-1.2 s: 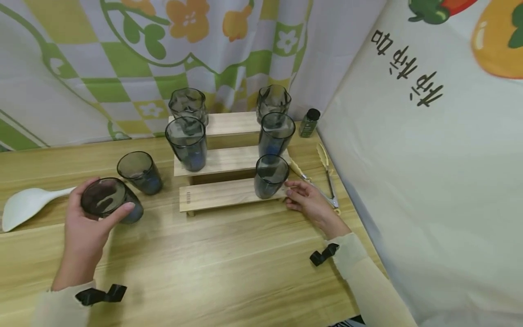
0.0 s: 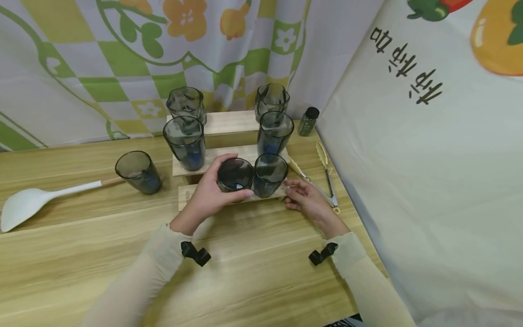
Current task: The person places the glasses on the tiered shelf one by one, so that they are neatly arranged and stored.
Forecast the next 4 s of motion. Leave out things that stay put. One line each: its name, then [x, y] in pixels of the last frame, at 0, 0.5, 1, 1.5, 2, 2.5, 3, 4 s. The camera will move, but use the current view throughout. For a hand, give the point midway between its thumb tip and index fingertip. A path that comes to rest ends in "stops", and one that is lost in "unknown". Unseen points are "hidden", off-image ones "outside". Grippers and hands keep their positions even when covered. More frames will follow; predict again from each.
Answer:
smoky gray drinking glass: [139, 173] [139, 173] [139, 173] [139, 173] [139, 173] [139, 173] [138, 173] [173, 187]
left hand: [247, 173] [249, 172] [228, 173] [137, 154] [143, 158] [140, 159] [147, 163] [185, 181]

